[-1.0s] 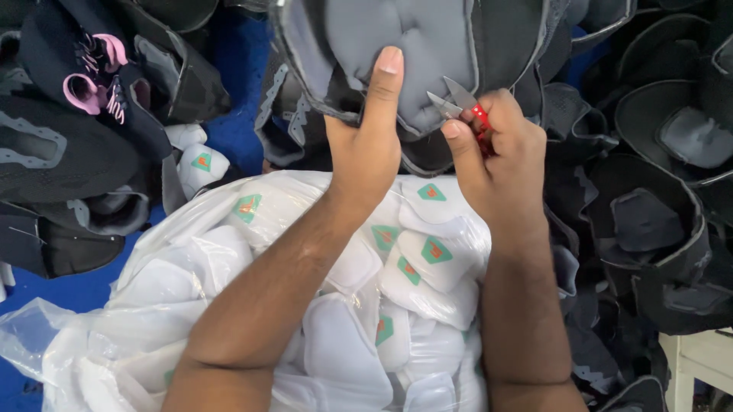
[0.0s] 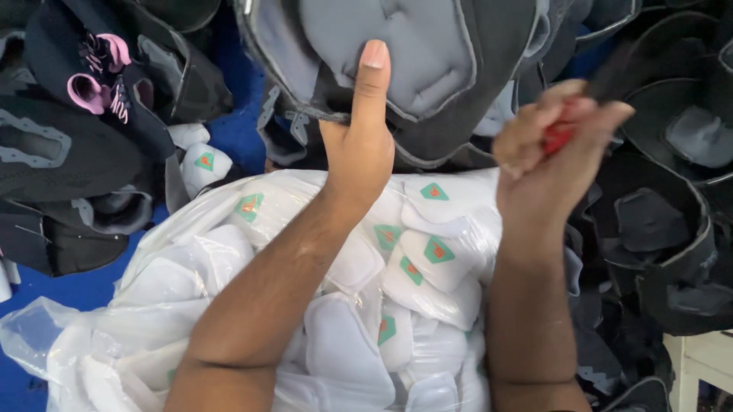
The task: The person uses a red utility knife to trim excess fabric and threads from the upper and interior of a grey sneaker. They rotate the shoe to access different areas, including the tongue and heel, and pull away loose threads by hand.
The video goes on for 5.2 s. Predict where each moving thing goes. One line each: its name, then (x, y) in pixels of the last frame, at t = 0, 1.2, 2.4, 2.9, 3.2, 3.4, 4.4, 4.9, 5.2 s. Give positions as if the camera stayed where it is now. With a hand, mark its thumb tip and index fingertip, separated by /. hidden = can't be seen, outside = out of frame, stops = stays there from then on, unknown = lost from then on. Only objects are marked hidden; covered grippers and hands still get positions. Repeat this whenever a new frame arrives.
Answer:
grey sneaker upper: (401, 63) (503, 63) (452, 81) (439, 85) (446, 87) (452, 88) (457, 96) (455, 81) (441, 91)
red-handled thread snips: (578, 109) (579, 100) (488, 103) (514, 91) (491, 104) (489, 106) (523, 92) (479, 119) (510, 120)
left hand: (376, 57)/(389, 38) (476, 131)/(476, 93) (400, 63)/(421, 66) (378, 32)/(398, 26) (399, 47)/(425, 51) (413, 63)/(431, 68) (402, 63)/(406, 61) (407, 56)/(431, 69) (380, 41)/(408, 24)
right hand: (628, 105)/(548, 121) (536, 88)/(537, 102) (461, 111)/(491, 121) (506, 112)/(511, 129) (459, 109)/(494, 112) (461, 111)/(488, 125) (517, 107)/(516, 133) (446, 123)/(487, 129) (577, 129)/(565, 127)

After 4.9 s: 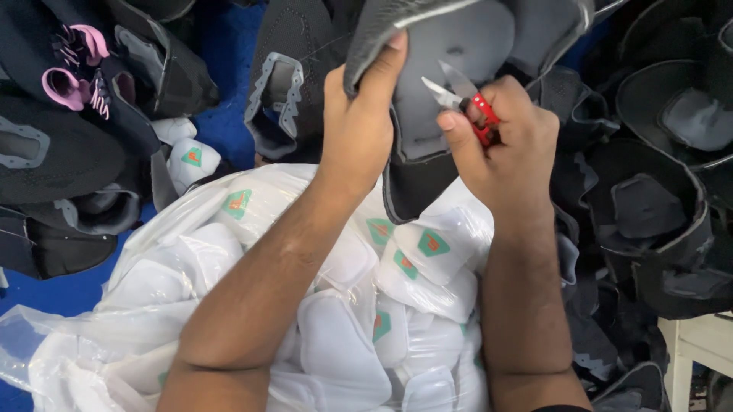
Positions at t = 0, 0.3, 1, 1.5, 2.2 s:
grey sneaker upper: (447, 69) (432, 79) (447, 83) (395, 70) (426, 81)
red-handled thread snips: (472, 108) (504, 108) (578, 109) (595, 112) (578, 69)
left hand: (396, 44)/(421, 56) (367, 27)/(396, 10) (356, 22)/(424, 21) (274, 17)/(360, 0) (287, 14)/(409, 33)
right hand: (439, 113)/(480, 118) (573, 116)/(560, 114) (528, 84)/(517, 69) (543, 105)/(544, 98) (546, 71)/(537, 53)

